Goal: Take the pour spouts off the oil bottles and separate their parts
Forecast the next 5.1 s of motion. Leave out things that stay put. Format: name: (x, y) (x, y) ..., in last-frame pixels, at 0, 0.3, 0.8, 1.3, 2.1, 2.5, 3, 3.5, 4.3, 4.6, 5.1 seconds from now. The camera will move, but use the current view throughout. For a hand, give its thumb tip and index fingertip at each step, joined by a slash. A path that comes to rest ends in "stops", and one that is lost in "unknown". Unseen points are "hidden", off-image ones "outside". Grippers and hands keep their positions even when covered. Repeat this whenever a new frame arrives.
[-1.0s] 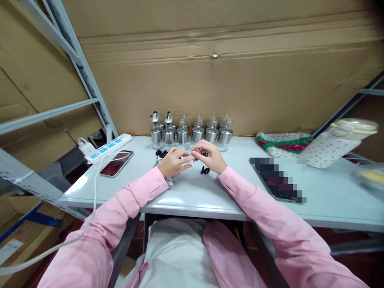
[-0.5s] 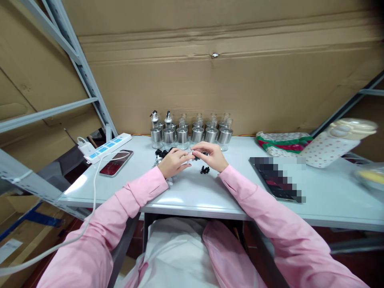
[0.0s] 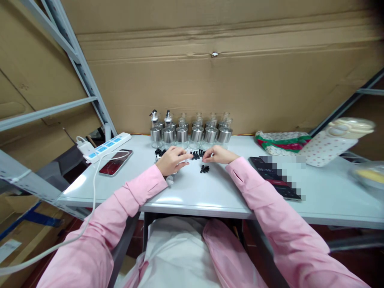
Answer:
white pour spout body: (187, 158) (187, 158) (187, 159) (188, 158) (190, 156) (191, 156) (192, 156) (195, 150) (196, 146) (194, 149) (190, 154)
small black spout cap: (203, 166) (202, 166) (201, 162) (201, 163) (196, 153) (196, 154) (195, 156) hidden hidden hidden hidden
black ribbed rubber stopper: hidden hidden hidden hidden hidden hidden hidden hidden (171, 152) (177, 153) (183, 157)
left hand: (189, 163)/(191, 157) (188, 163)/(191, 157) (189, 163)/(191, 158) (189, 163)/(191, 159) (190, 167)/(194, 161) (189, 165)/(193, 161) (189, 167)/(193, 163) (184, 156)/(188, 149) (172, 152)/(175, 151) (174, 153)/(179, 153) (181, 155)/(182, 154)
right hand: (204, 162)/(203, 162) (202, 163)/(200, 164) (202, 161)/(200, 163) (201, 164)/(202, 164) (196, 156)/(197, 152) (197, 154)/(196, 153) (198, 156)/(191, 154) (201, 147)/(197, 147) (201, 145)/(199, 144) (199, 148)/(197, 145) (197, 152)/(193, 150)

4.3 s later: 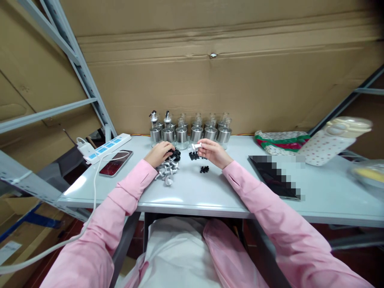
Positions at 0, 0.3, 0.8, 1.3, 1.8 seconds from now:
white pour spout body: (196, 146) (193, 149) (189, 154) (187, 156) (185, 156)
black ribbed rubber stopper: (170, 152) (177, 153) (183, 157) (180, 157) (179, 156)
left hand: (172, 152)/(174, 151) (173, 153)/(178, 153) (180, 155)/(182, 154) (180, 155)/(177, 157) (178, 159)/(180, 160)
right hand: (201, 145)/(199, 144) (199, 148)/(197, 145) (196, 152)/(193, 151) (194, 158)/(192, 155) (191, 161)/(191, 158)

